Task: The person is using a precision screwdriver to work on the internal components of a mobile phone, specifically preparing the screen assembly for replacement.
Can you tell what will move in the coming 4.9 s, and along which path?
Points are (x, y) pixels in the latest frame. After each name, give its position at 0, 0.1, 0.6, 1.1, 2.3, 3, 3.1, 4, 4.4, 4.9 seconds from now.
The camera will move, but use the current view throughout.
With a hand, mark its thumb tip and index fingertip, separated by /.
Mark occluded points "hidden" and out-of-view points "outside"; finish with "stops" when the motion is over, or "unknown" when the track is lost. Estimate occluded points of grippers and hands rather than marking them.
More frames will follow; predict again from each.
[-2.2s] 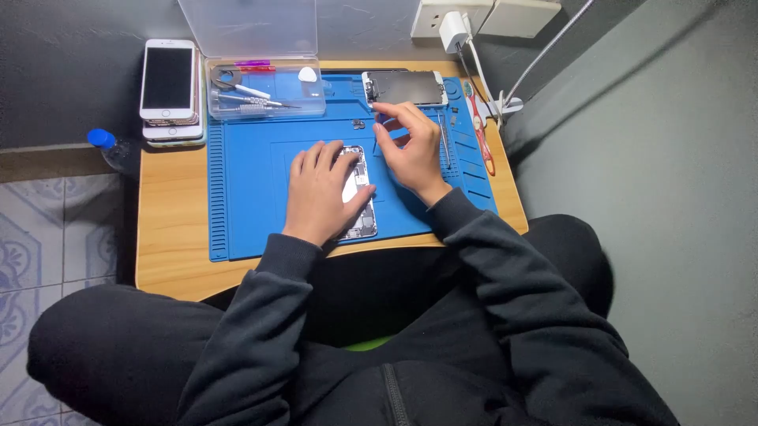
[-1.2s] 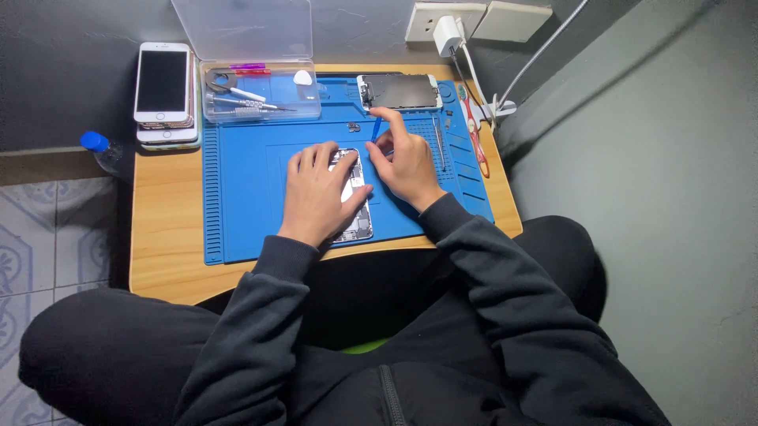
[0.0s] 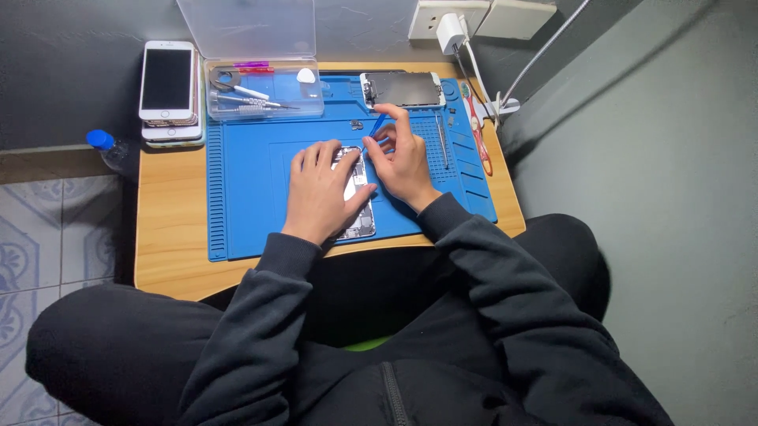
right hand: (365, 139)/(376, 107) (365, 139)/(376, 107) (363, 138)/(373, 106) (362, 140)/(373, 109) (363, 140)/(370, 110) (361, 141)/(368, 112) (361, 141)/(368, 112) (360, 142)/(362, 115) stops

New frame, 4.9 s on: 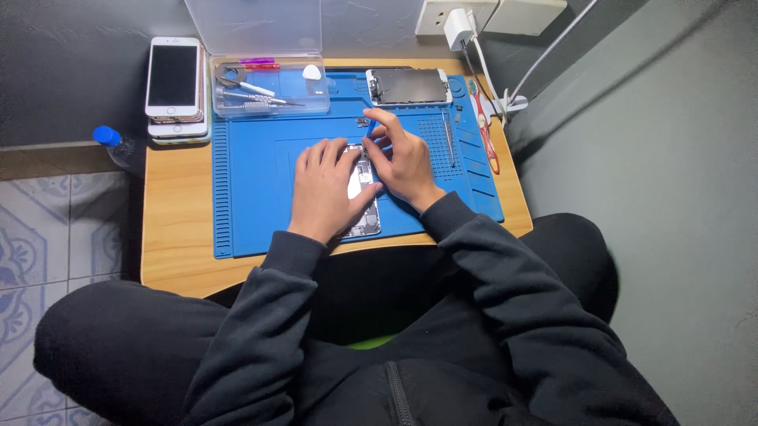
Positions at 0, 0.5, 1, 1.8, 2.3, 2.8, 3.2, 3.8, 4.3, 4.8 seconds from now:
left hand: (376, 186)/(357, 155) (375, 186)/(356, 155) (375, 186)/(356, 155) (375, 186)/(356, 155) (376, 186)/(357, 154) (375, 186)/(357, 155) (375, 187)/(355, 155) (376, 186)/(356, 155) (375, 187)/(356, 155) (365, 169)/(356, 152)
right hand: (365, 140)/(366, 112) (365, 140)/(365, 113) (364, 132)/(359, 111) (368, 130)/(361, 106) (377, 127)/(374, 102) (373, 129)/(370, 104) (365, 131)/(358, 110) (369, 128)/(365, 105) (371, 126)/(367, 103) (379, 123)/(380, 98)

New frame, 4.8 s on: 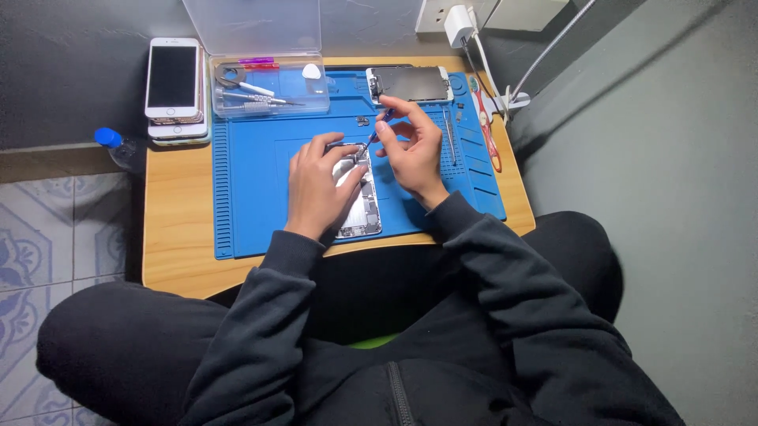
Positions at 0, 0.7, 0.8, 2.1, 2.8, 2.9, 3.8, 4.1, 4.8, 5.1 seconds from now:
blue precision screwdriver: (375, 133) (374, 129) (375, 130) (325, 74) (255, 71) stops
metal tweezers: (450, 136) (450, 136) (450, 136) (450, 136) (450, 136) (450, 136) hidden hidden (410, 137) (409, 139)
left hand: (365, 168)/(355, 152) (360, 163)/(357, 164) (359, 166)/(358, 166) (353, 158)/(349, 158) (343, 154)/(337, 153) (341, 152)/(337, 151) (344, 149)/(341, 149) (355, 156)/(349, 155) stops
right hand: (378, 123)/(379, 97) (375, 126)/(376, 100) (377, 124)/(378, 98) (333, 70)/(336, 64) (277, 82)/(271, 78) (278, 81)/(268, 77) (439, 134)/(445, 129) (444, 129)/(444, 126) (421, 140)/(404, 136) (409, 140)/(412, 140)

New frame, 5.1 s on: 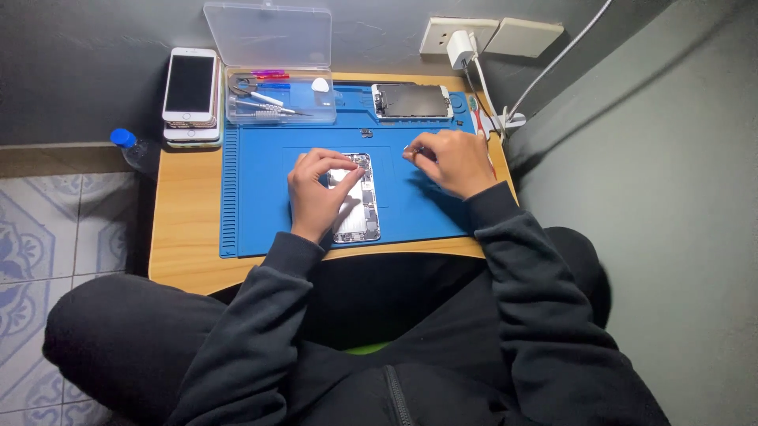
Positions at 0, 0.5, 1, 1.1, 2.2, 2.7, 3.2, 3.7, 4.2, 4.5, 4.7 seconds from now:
metal tweezers: (411, 151) (428, 146) (419, 143) (412, 148) (402, 152) (401, 153) (421, 131) (415, 136) (415, 136) (420, 132) (407, 146)
right hand: (411, 152)/(414, 152) (416, 156)/(418, 154) (395, 150)/(392, 161) (386, 155)/(385, 169) (376, 156)/(378, 176) (375, 156)/(376, 174) (400, 129)/(401, 143) (401, 133)/(399, 140) (399, 134)/(399, 141) (400, 131)/(399, 144) (385, 145)/(389, 164)

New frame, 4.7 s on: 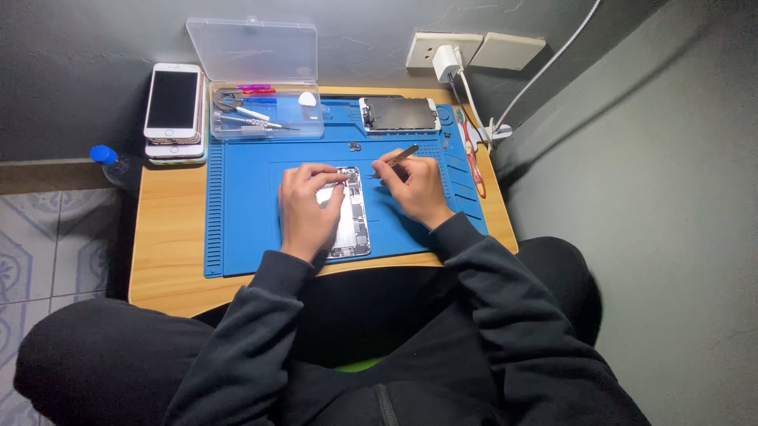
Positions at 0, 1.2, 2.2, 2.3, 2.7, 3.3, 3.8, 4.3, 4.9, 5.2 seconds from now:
metal tweezers: (394, 161) (383, 171) (383, 172) (384, 170) (381, 176) (383, 176) (400, 155) stops
right hand: (373, 160)/(377, 178) (365, 173)/(368, 183) (364, 175)/(365, 182) (364, 174)/(366, 182) (364, 179)/(366, 184) (365, 177)/(365, 183) (389, 149)/(386, 156) (388, 149)/(386, 157) (389, 144)/(385, 147) (387, 147)/(381, 146)

